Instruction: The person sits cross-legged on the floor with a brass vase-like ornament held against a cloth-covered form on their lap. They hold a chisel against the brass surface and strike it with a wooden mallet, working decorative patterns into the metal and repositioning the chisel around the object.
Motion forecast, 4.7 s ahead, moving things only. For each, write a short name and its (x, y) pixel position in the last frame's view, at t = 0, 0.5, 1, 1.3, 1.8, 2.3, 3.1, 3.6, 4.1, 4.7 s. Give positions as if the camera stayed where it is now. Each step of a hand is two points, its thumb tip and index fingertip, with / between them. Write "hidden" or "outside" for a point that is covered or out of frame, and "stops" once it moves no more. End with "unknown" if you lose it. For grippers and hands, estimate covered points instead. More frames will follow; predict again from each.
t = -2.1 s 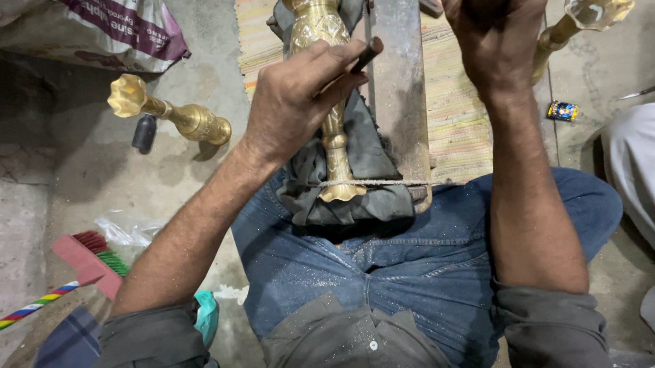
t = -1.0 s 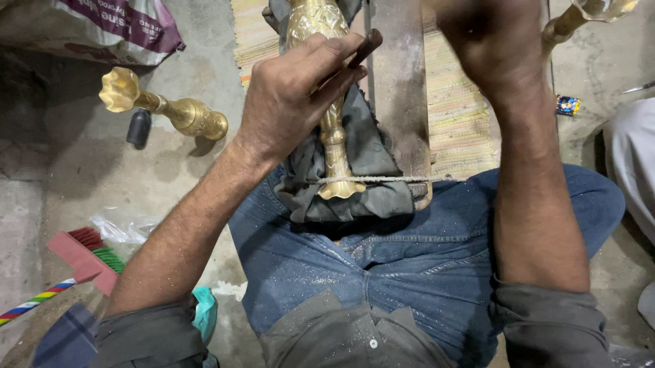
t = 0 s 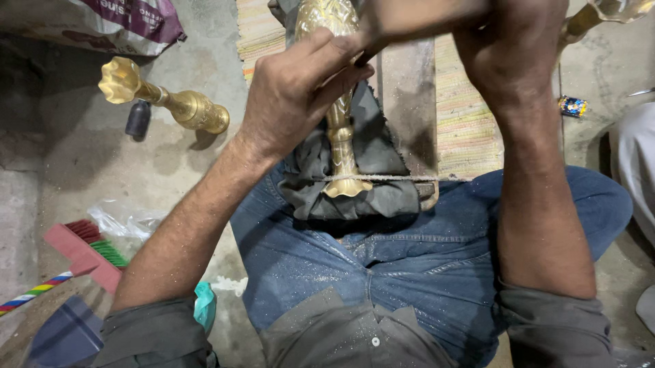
wooden mallet: (435, 14) (487, 12) (522, 7) (455, 18) (470, 10) outside (451, 14) (459, 11) outside (457, 9)
left hand: (371, 77)/(371, 39) (368, 77)/(368, 39) (370, 75)/(369, 40) (371, 75)/(366, 37) (374, 74)/(367, 37) (379, 75)/(372, 39) (377, 75)/(367, 33) (374, 77)/(363, 38) (376, 80)/(364, 43) (370, 82)/(353, 55)
right hand: (467, 16)/(473, 18) (474, 16)/(481, 19) (504, 16)/(508, 13) (524, 24)/(528, 14) (525, 29)/(530, 19) (537, 27)/(536, 3) (507, 5)/outside (523, 1)/outside (549, 3)/outside outside

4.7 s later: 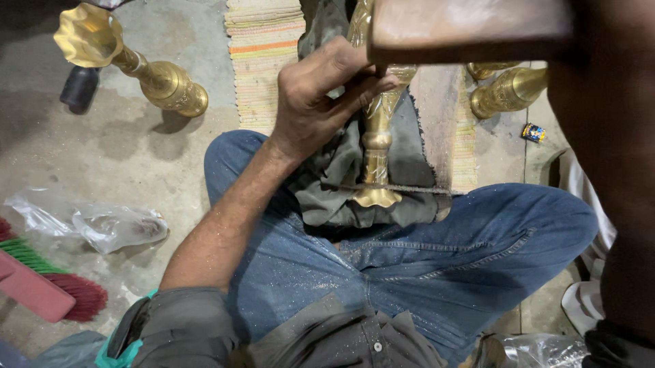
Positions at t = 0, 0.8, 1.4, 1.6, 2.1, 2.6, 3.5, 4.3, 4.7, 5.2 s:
dark metal chisel: (381, 71) (370, 70) (362, 70) (360, 72) (356, 76) (344, 68) (389, 65) (387, 68) stops
wooden mallet: (479, 31) (461, 33) (490, 14) (458, 31) (461, 27) (511, 19) (472, 41) (500, 44) (498, 34) (511, 40)
left hand: (388, 87)/(381, 57) (380, 89)/(376, 60) (378, 93)/(372, 69) (375, 92)/(372, 67) (376, 99)/(373, 79) (367, 90)/(360, 58) (385, 96)/(385, 60) stops
right hand: (549, 37)/(555, 6) (537, 37)/(544, 0) (525, 38)/outside (527, 36)/outside (506, 55)/(516, 13) (518, 57)/(532, 15) (493, 70)/(503, 49) (484, 80)/(495, 51) (490, 72)/(502, 43) (482, 71)/(501, 56)

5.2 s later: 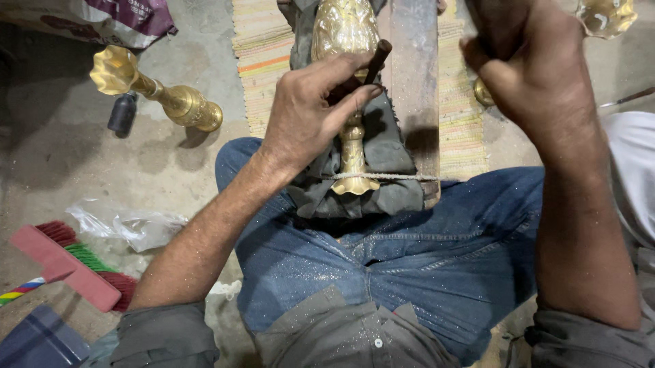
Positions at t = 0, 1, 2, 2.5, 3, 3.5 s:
dark metal chisel: (372, 68) (368, 73) (368, 75) (366, 77) (363, 79) (364, 82)
wooden mallet: (498, 22) (436, 39) (465, 11) (500, 7) (475, 7) (453, 13)
left hand: (374, 96)/(369, 61) (370, 97)/(368, 62) (370, 100)/(369, 60) (373, 104)/(375, 69) (371, 106)/(374, 76) (370, 107)/(372, 79)
right hand: (473, 58)/(489, 40) (474, 55)/(493, 34) (482, 39)/(487, 17) (476, 39)/outside (482, 30)/(471, 0) (506, 23)/(513, 13)

